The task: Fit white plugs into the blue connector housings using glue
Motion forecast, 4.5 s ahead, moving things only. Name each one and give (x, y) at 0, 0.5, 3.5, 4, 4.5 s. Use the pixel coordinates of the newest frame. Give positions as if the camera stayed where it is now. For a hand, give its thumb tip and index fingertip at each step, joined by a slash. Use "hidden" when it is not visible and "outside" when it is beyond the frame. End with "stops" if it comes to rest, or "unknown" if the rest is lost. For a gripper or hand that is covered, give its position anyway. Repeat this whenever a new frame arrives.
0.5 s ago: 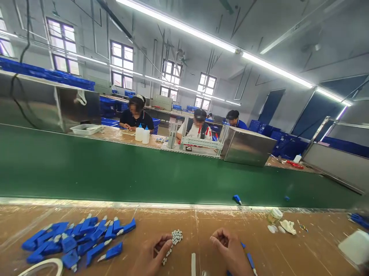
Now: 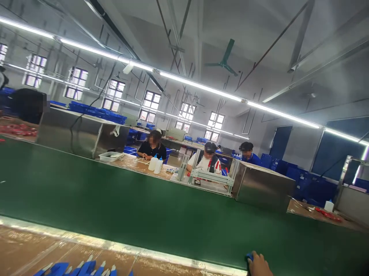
blue connector housing: (250, 257) outside outside outside outside
right hand: (246, 256)/(246, 251) outside unknown

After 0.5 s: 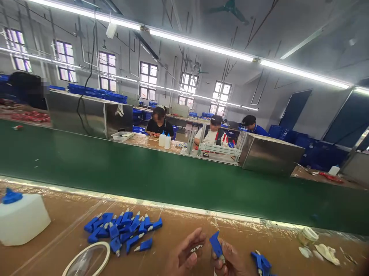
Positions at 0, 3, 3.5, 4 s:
blue connector housing: (216, 245) (192, 274) (191, 273) (171, 239)
left hand: (193, 258)/(199, 234) (195, 275)/outside (195, 274)/outside (171, 242)/(172, 241)

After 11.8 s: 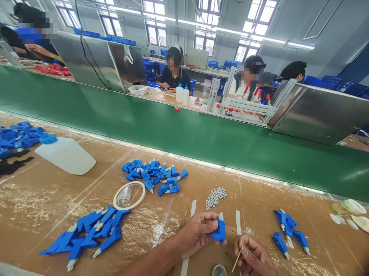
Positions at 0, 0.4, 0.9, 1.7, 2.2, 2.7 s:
blue connector housing: (220, 230) (219, 236) (220, 236) (218, 238) (210, 217) (201, 203)
thin wooden glue stick: (236, 261) (234, 232) (231, 232) (249, 233) hidden hidden
left hand: (221, 223)/(222, 227) (223, 226)/(225, 234) (222, 226)/(223, 232) (220, 230)/(226, 234) (211, 212)/(213, 210) (200, 200)/(200, 197)
right hand: (246, 244)/(240, 252) (246, 234)/(239, 233) (242, 235)/(235, 234) (259, 229)/(253, 231) (230, 257)/(225, 244) (220, 206)/(213, 211)

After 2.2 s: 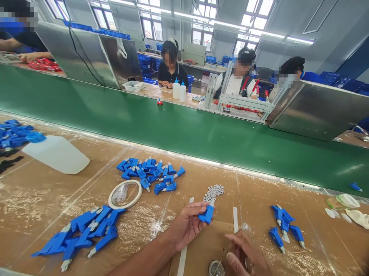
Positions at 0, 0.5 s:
blue connector housing: (207, 214) (198, 200)
left hand: (208, 208)/(210, 207) (197, 197)/(198, 194)
right hand: (227, 252)/(222, 240) (217, 202)/(211, 208)

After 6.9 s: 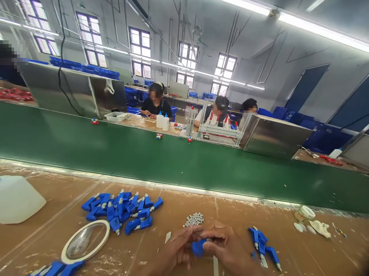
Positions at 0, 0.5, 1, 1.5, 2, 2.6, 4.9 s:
blue connector housing: (199, 247) (186, 235) (185, 234) (183, 231) (178, 229) (177, 227) (193, 271)
left hand: (193, 231)/(205, 236) (191, 227)/(189, 231) (188, 226)/(188, 233) (187, 223)/(186, 230) (182, 221)/(182, 227) (181, 220)/(181, 226) (196, 260)/(193, 271)
right hand: (201, 243)/(196, 243) outside outside outside outside outside unknown

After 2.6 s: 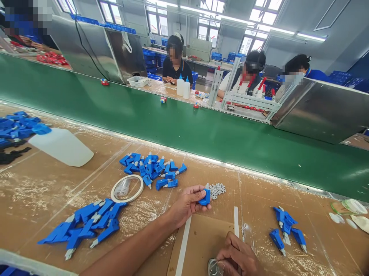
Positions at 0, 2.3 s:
blue connector housing: (205, 197) (220, 236)
left hand: (210, 192)/(208, 196) (222, 229)/(219, 236)

